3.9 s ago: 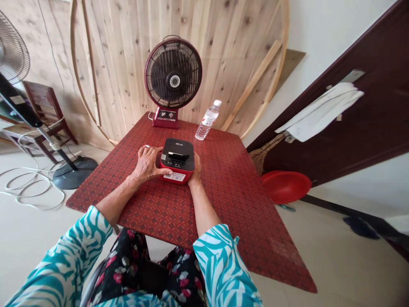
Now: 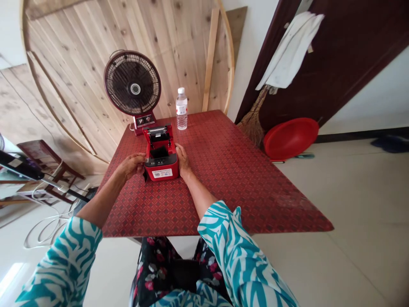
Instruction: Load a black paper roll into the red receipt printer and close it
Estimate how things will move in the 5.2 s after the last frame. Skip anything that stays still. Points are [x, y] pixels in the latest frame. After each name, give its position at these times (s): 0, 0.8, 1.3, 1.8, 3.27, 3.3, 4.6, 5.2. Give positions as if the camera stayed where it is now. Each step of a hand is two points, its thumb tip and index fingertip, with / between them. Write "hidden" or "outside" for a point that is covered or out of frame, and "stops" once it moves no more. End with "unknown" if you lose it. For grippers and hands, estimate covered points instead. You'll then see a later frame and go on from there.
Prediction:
red receipt printer with black lid: [161, 159] [159, 157] [159, 157] [159, 157] [165, 162] [166, 162] stops
black paper roll with white core: [159, 152] hidden hidden [160, 149] [147, 156] [148, 156] [142, 152] [140, 153]
right hand: [177, 147]/[173, 144] [175, 145]/[171, 143] [175, 146]/[171, 143] [175, 146]/[171, 143] [180, 151]/[175, 148] [180, 151]/[176, 148] [184, 164]/[180, 160] [184, 164]/[181, 160]

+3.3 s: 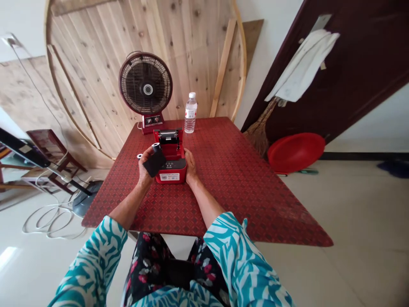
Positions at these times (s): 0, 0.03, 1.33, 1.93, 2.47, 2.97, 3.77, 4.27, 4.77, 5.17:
black paper roll with white core: [156, 154] [157, 154] [149, 150] stops
black paper roll with white core: [140, 157] [140, 157] [140, 157] [140, 157] [139, 159] [165, 156] [173, 157] [170, 158] [171, 162] [171, 163]
left hand: [159, 152]/[157, 146] [159, 152]/[157, 146] [150, 153]/[148, 148] [142, 151]/[141, 148] [144, 159]/[142, 155] [166, 161]/[169, 148] [173, 161]/[177, 157] [171, 160]/[176, 161] [156, 160]/[158, 157] [160, 171]/[164, 167]
right hand: [187, 153]/[182, 149] [187, 153]/[183, 150] [190, 166]/[186, 162] [189, 166]/[186, 162] [189, 166]/[186, 162] [189, 165]/[185, 162] [189, 165]/[185, 161] [189, 166]/[185, 161] [190, 165]/[185, 161] [193, 154]/[191, 149]

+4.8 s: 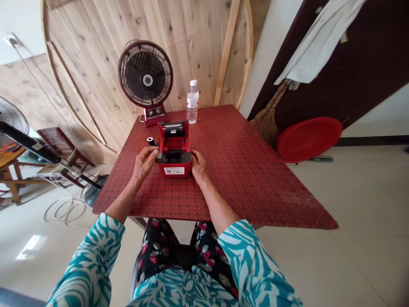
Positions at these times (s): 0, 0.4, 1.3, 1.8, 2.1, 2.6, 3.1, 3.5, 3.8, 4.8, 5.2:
black paper roll with white core: [173, 153] [173, 154] hidden hidden hidden hidden [174, 153] [174, 153] [174, 148] [137, 140] [143, 151]
left hand: [158, 150]/[160, 149] [162, 161]/[166, 158] [160, 161]/[163, 152] [147, 156]/[151, 151] [158, 154]/[157, 154] [160, 156]/[159, 154] [160, 156]/[160, 152] [165, 144]/[165, 141] [175, 146]/[177, 143] [140, 140]/[138, 136] [148, 154]/[144, 150]
right hand: [192, 155]/[187, 151] [194, 144]/[193, 140] [194, 149]/[184, 146] [198, 149]/[193, 142] [196, 148]/[189, 145] [196, 148]/[189, 145] [196, 148]/[190, 146] [195, 147]/[190, 145] [194, 148]/[189, 145] stops

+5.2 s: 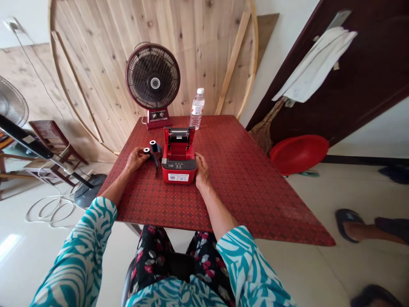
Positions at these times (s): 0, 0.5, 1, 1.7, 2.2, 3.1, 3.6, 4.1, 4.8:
black paper roll with white core: [153, 146] [154, 146] [155, 139] [178, 156] [183, 156] hidden hidden hidden hidden
left hand: [150, 156]/[146, 152] [155, 148]/[155, 146] [154, 135]/[156, 127] [178, 157]/[183, 159] [179, 160]/[178, 162] [168, 160]/[170, 151] [163, 158]/[170, 156] [158, 152]/[157, 150] [165, 161]/[161, 154]
right hand: [197, 156]/[193, 154] [196, 157]/[193, 153] [197, 156]/[192, 153] [195, 155]/[191, 151] [197, 155]/[193, 152] [202, 149]/[190, 149] [200, 153]/[190, 151] stops

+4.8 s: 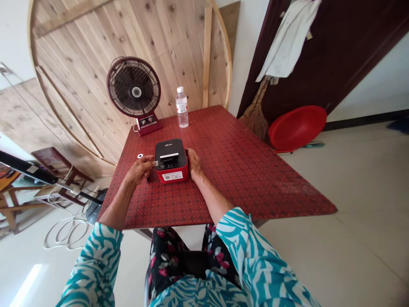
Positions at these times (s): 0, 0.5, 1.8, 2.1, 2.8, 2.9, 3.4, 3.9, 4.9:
black paper roll with white core: hidden [169, 158] [170, 154] [171, 149] [144, 150] [145, 153] [142, 160] [139, 155] [169, 157]
left hand: [157, 164]/[153, 159] [156, 166]/[155, 159] [170, 158]/[175, 155] [169, 154]/[174, 150] [147, 150]/[142, 148] [147, 152]/[143, 150] [138, 159]/[136, 154] [143, 154]/[141, 150] [172, 156]/[174, 155]

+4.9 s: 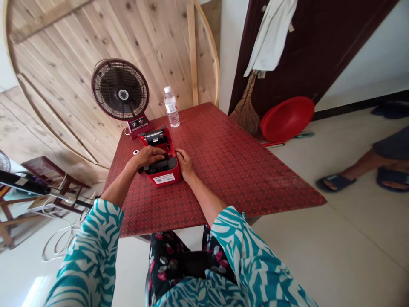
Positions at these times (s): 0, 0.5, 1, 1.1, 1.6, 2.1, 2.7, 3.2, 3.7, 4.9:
left hand: [163, 159]/[165, 157] [151, 171]/[156, 167] [153, 175]/[156, 167] [151, 175]/[153, 165] [145, 170]/[151, 163] [143, 165]/[143, 160] [146, 167]/[146, 157] [147, 167]/[148, 157] [147, 168]/[147, 159] [162, 156]/[164, 151]

